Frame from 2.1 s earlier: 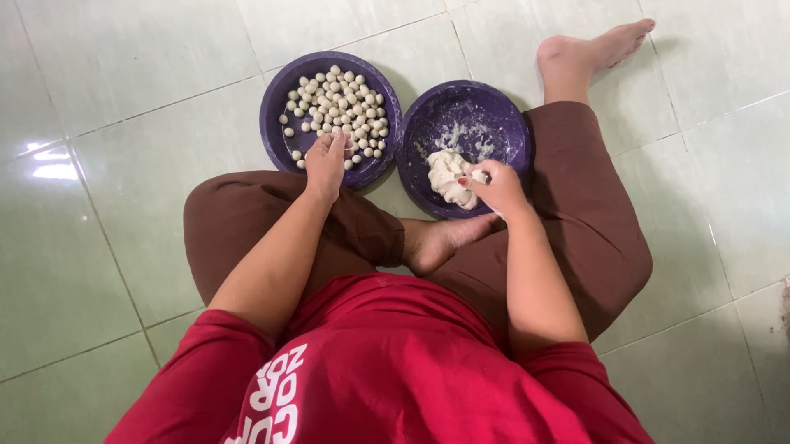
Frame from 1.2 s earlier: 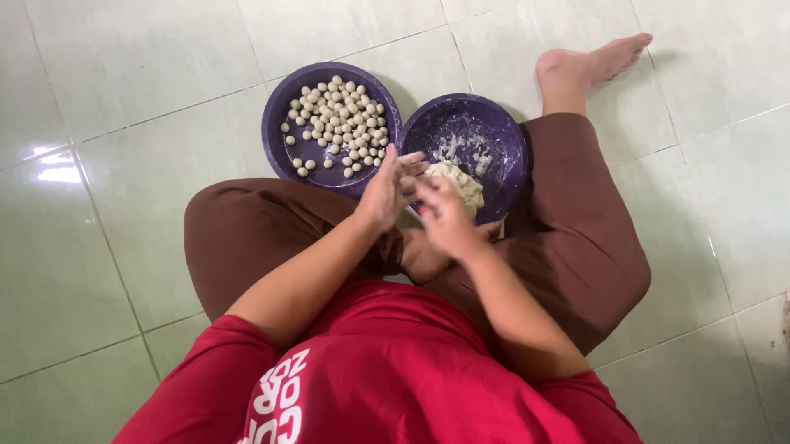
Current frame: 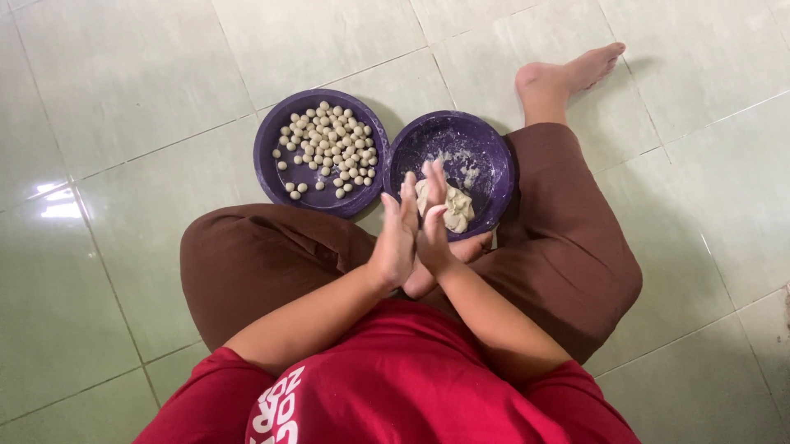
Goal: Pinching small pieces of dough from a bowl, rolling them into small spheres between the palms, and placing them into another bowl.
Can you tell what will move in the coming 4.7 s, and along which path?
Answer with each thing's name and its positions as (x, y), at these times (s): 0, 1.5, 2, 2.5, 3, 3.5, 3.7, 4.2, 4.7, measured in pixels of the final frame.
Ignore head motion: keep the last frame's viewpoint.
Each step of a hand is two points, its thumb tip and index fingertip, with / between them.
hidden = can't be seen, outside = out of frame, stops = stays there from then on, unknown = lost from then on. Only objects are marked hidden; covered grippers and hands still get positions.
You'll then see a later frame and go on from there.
left hand: (385, 190)/(407, 167) (385, 182)/(404, 161) (399, 189)/(418, 169) (385, 188)/(402, 159) (388, 192)/(402, 160) (400, 201)/(413, 173) (386, 192)/(402, 163) (399, 198)/(414, 170) (394, 192)/(407, 168)

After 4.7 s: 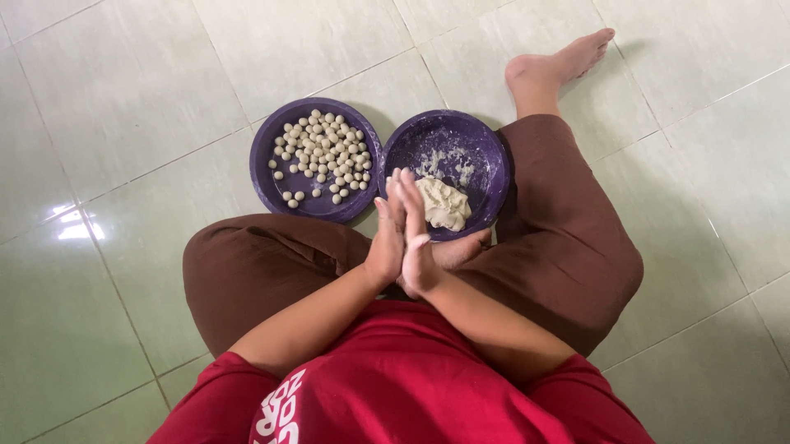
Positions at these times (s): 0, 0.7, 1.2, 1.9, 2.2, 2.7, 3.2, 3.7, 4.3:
left hand: (384, 195)/(397, 169) (385, 198)/(403, 171) (383, 190)/(393, 159) (356, 177)/(391, 186) (276, 155)/(293, 153) (334, 171)/(341, 170) (347, 177)/(356, 178) (353, 177)/(359, 181) (354, 177)/(360, 180)

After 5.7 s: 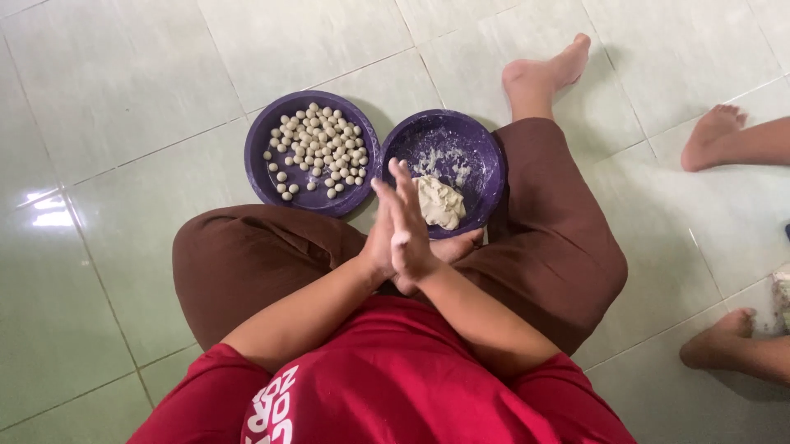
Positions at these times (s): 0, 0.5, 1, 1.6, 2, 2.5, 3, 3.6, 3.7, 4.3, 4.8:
left hand: (404, 210)/(404, 186) (386, 182)/(406, 166) (370, 179)/(385, 164) (371, 186)/(384, 162) (366, 191)/(380, 161) (367, 194)/(384, 160) (376, 201)/(395, 170) (373, 186)/(394, 163) (377, 194)/(399, 167) (362, 190)/(385, 160) (370, 190)/(394, 161)
right hand: (405, 241)/(376, 176) (404, 249)/(369, 186) (417, 229)/(386, 177) (427, 238)/(397, 172) (423, 237)/(397, 179) (429, 227)/(401, 174) (432, 217)/(404, 161) (428, 224)/(390, 169) (438, 210)/(402, 159) (432, 214)/(397, 164) (434, 206)/(402, 157)

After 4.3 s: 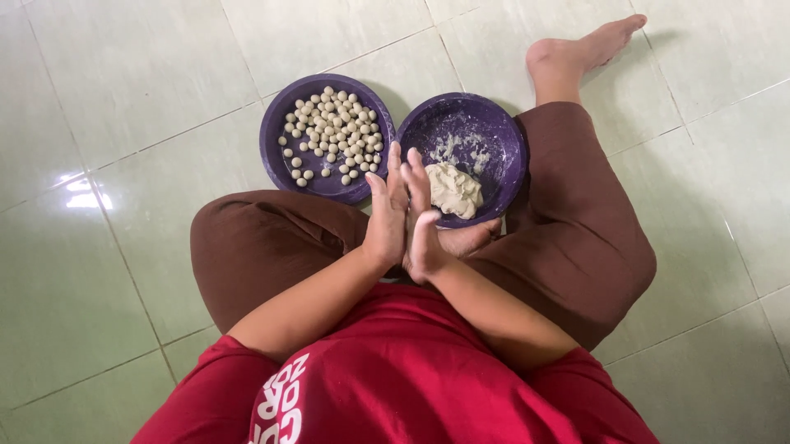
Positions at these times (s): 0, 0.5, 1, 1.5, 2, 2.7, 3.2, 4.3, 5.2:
small dough ball: hidden hidden hidden hidden hidden hidden hidden (461, 175) (408, 195)
left hand: (375, 172)/(399, 142) (383, 172)/(409, 142) (398, 174)/(411, 144) (377, 162)/(392, 134) (376, 160)/(400, 140) (290, 129)/(317, 132) (296, 127)/(317, 129) (335, 141)/(341, 146) (380, 151)/(422, 143)
right hand: (446, 197)/(412, 146) (449, 189)/(417, 139) (450, 193)/(423, 143) (428, 217)/(399, 162) (433, 198)/(405, 146) (442, 155)/(443, 137) (463, 175)/(465, 152) (460, 180)/(457, 173) (439, 164)/(419, 146)

